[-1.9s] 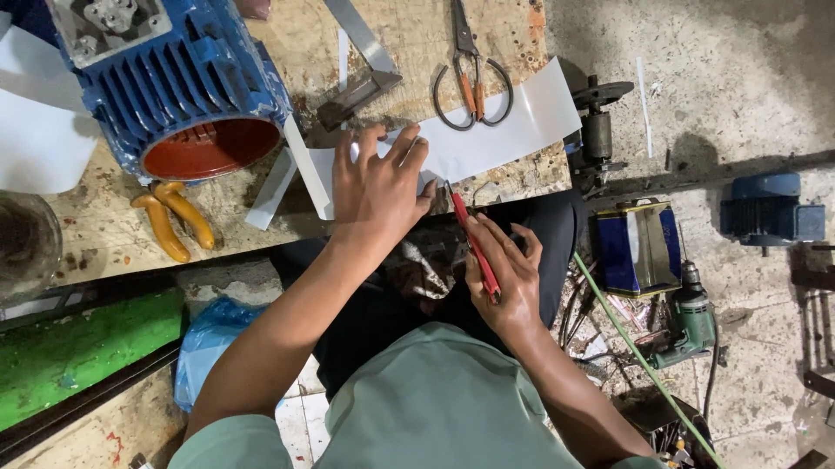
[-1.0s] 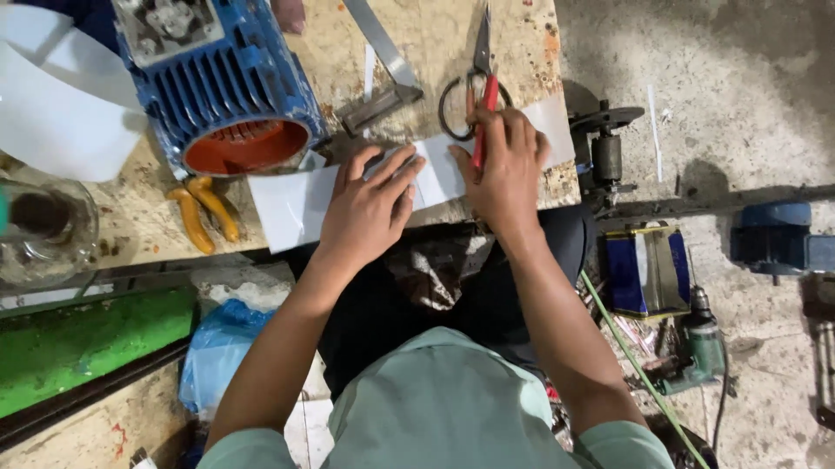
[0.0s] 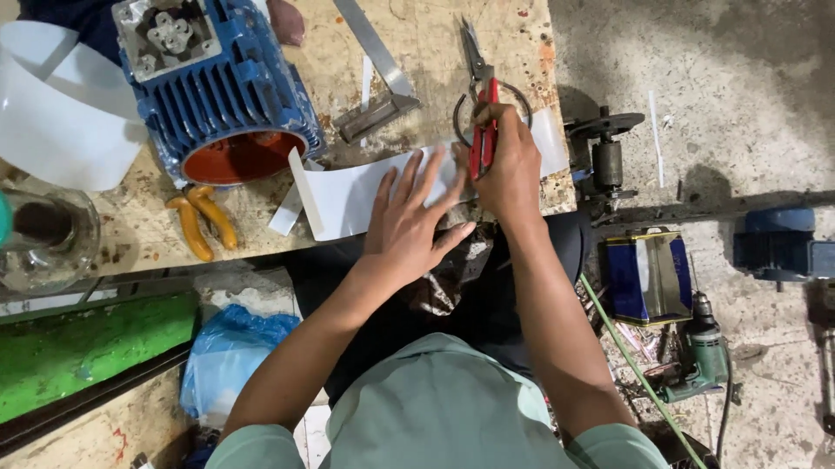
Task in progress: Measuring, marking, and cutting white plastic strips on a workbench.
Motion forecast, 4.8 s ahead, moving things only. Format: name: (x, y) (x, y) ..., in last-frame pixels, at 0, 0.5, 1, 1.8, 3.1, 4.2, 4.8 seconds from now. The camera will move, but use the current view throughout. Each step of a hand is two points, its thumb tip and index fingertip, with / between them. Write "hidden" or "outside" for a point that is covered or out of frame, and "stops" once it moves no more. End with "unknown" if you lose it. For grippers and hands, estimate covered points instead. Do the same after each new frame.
red utility knife: (484, 128) (490, 128) (489, 129) (488, 133) (476, 145) stops
long white plastic strip: (424, 176) (418, 180) (421, 179) (421, 181) (416, 189) (408, 190) (408, 188)
small white plastic piece: (440, 160) (459, 170) (459, 170) (457, 174) (437, 175) stops
left hand: (474, 225)/(462, 182) (468, 240)/(411, 170) (450, 272)/(436, 201) (439, 185)/(425, 156) (415, 197)/(419, 171) (411, 203)/(431, 177) (412, 201)/(430, 177)
right hand: (455, 152)/(480, 125) (461, 152)/(485, 123) (461, 152)/(484, 122) (457, 155)/(481, 125) (447, 182)/(460, 157) (444, 201)/(458, 162) (446, 202)/(458, 163)

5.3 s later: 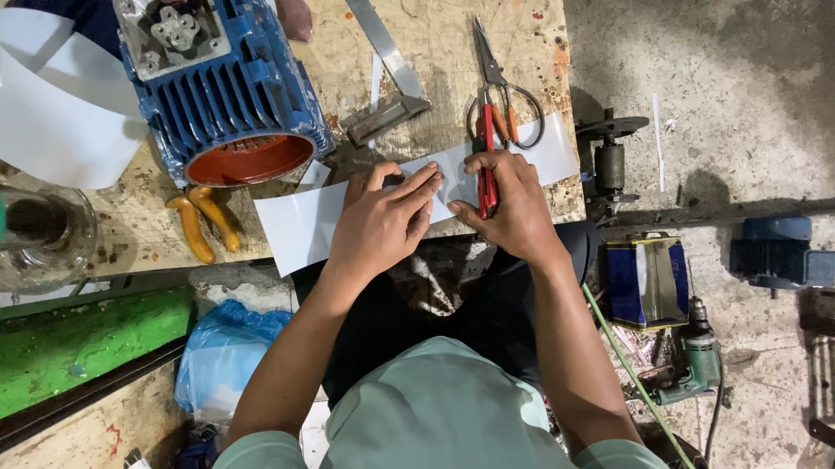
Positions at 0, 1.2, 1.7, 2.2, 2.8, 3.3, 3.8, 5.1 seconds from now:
red utility knife: (487, 155) (481, 206) (476, 208) (478, 220) (493, 262) (506, 274) (490, 140) (540, 128)
long white plastic strip: (417, 194) (438, 188) (437, 188) (435, 186) (443, 185) (440, 184) (413, 194) (434, 185)
left hand: (422, 206)/(441, 182) (451, 209)/(441, 183) (449, 208)/(443, 177) (445, 209)/(445, 170) (453, 202)/(444, 172) (453, 206)/(445, 173) (415, 208)/(432, 167) (479, 251)/(433, 170)
right hand: (455, 208)/(471, 171) (476, 214)/(483, 179) (473, 220)/(470, 185) (473, 232)/(472, 198) (489, 273)/(489, 238) (498, 284)/(506, 250) (440, 187)/(469, 146) (495, 167)/(518, 131)

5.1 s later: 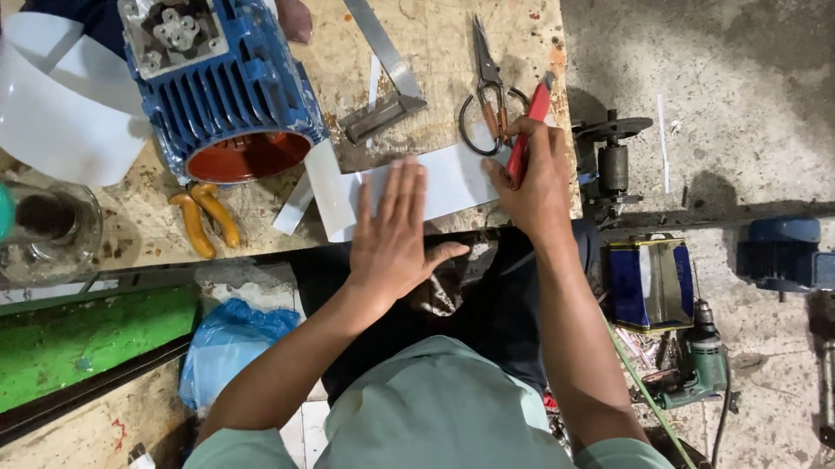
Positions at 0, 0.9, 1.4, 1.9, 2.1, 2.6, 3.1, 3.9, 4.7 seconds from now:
red utility knife: (530, 128) (495, 142) (491, 146) (491, 147) (490, 146) (490, 147) (527, 184) (481, 199) (480, 208)
long white plastic strip: (427, 185) (413, 192) (403, 193) (407, 193) (408, 191) (409, 189) (420, 184) (412, 184) (423, 183)
left hand: (470, 250)/(425, 170) (434, 202)/(449, 173) (428, 207)/(448, 173) (428, 204)/(444, 173) (427, 205)/(445, 174) (441, 194)/(443, 175) (455, 197)/(445, 181) (455, 194)/(443, 169) (454, 203)/(446, 168)
right hand: (486, 167)/(508, 131) (464, 193)/(478, 159) (462, 205)/(474, 164) (460, 205)/(474, 164) (462, 205)/(474, 164) (463, 204)/(471, 159) (528, 194)/(513, 164) (475, 202)/(475, 168) (476, 211)/(473, 177)

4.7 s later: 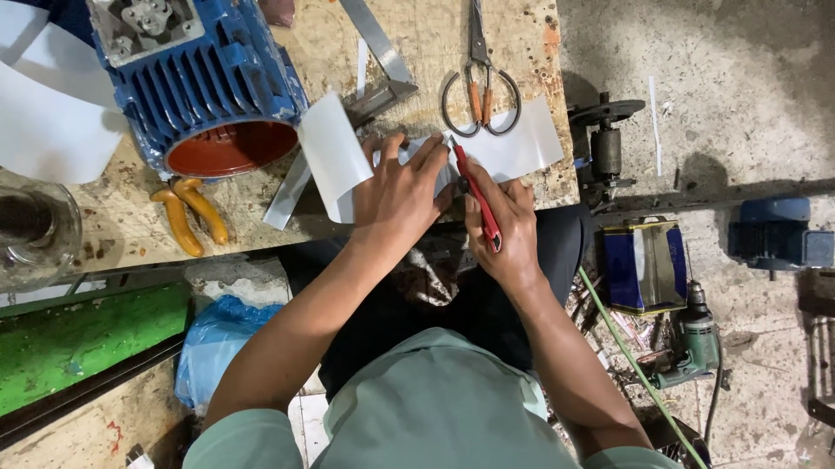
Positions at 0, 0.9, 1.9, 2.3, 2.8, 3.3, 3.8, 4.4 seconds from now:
red utility knife: (478, 194) (496, 253) (488, 135) (475, 129) (489, 111) (491, 116) stops
long white plastic strip: (417, 169) (422, 167) (372, 189) (376, 190) (367, 190) (368, 188) (359, 194) (370, 187)
small white plastic piece: hidden hidden (392, 164) (418, 155) (437, 138) stops
left hand: (450, 189)/(442, 153) (455, 185)/(443, 150) (402, 197)/(408, 158) (422, 201)/(424, 158) (432, 230)/(425, 201) (445, 216)/(404, 146) (461, 230)/(436, 146) (445, 265)/(433, 208)
right hand: (473, 198)/(470, 162) (494, 261)/(493, 224) (463, 155)/(468, 124) (438, 155)/(457, 117) (448, 132)/(477, 95) (453, 144)/(477, 102) (464, 149)/(485, 106) (459, 152)/(481, 106)

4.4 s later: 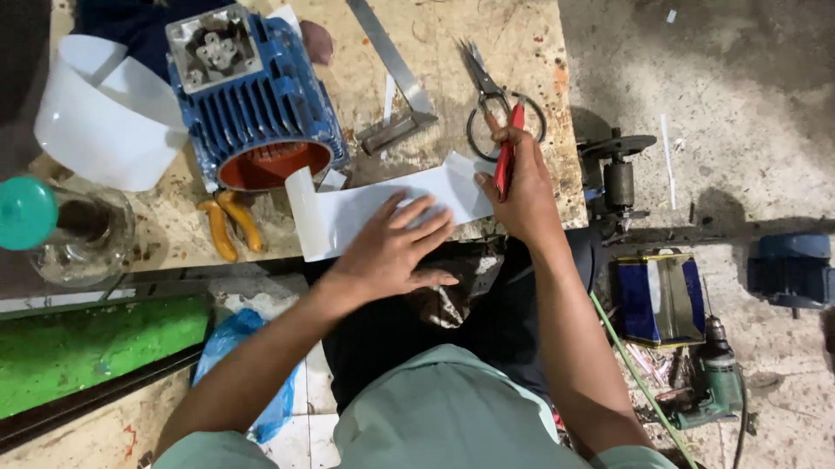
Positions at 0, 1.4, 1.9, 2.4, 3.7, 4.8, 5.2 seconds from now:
red utility knife: (509, 147) (498, 156) (498, 155) (499, 155) (499, 157) (508, 157) (498, 193)
small white plastic piece: (462, 165) (450, 182) (452, 177) (453, 176) (454, 180) (460, 182) (464, 171)
left hand: (458, 282)/(448, 229) (435, 208)/(459, 186) (436, 205)/(454, 182) (435, 205)/(451, 183) (436, 206)/(455, 181) (455, 200)/(449, 183) (458, 208)/(448, 179)
right hand: (474, 178)/(494, 137) (467, 207)/(479, 159) (468, 202)/(480, 158) (468, 202)/(481, 160) (467, 201)/(480, 158) (486, 192)/(490, 156) (495, 202)/(496, 168)

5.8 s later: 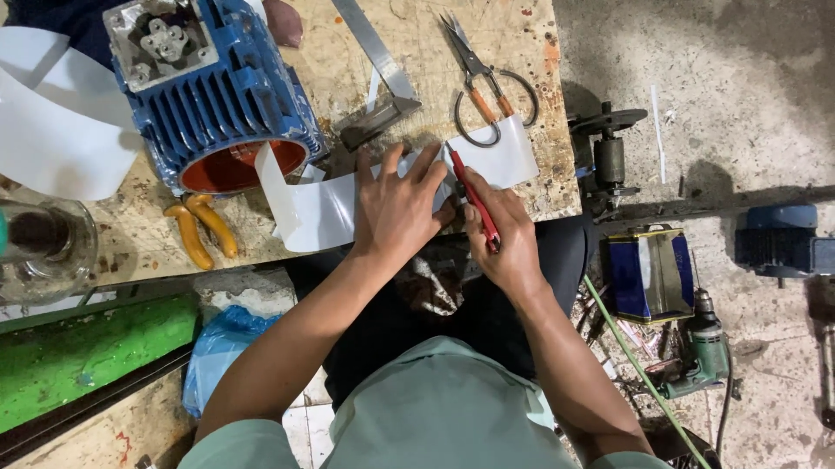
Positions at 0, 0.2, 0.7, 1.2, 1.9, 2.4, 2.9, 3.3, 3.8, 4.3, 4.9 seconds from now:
red utility knife: (472, 195) (472, 197) (480, 222) (497, 260) (479, 152) (518, 121) (514, 126) (510, 124) (511, 118) (502, 144) (495, 141)
long white plastic strip: (391, 195) (391, 195) (396, 193) (396, 193) (370, 206) (366, 202) (367, 206) (370, 201) (380, 198) (377, 205) (371, 205)
small white plastic piece: hidden hidden hidden hidden (432, 189) (455, 154) (456, 158) hidden hidden hidden hidden
left hand: (461, 194)/(441, 174) (461, 196)/(442, 174) (460, 196)/(442, 176) (457, 193)/(441, 172) (416, 215)/(421, 179) (503, 254)/(482, 181) (488, 240)/(448, 167) (469, 230)/(437, 161) (483, 264)/(472, 192) (469, 236)/(441, 175) (438, 207)/(426, 172)
right hand: (468, 208)/(465, 171) (470, 210)/(466, 174) (482, 238)/(479, 202) (496, 275)/(492, 239) (445, 187)/(463, 151) (475, 151)/(503, 110) (479, 151)/(501, 112) (464, 161)/(494, 116) (476, 150)/(492, 115) (465, 187)/(482, 147) (467, 182)/(473, 146)

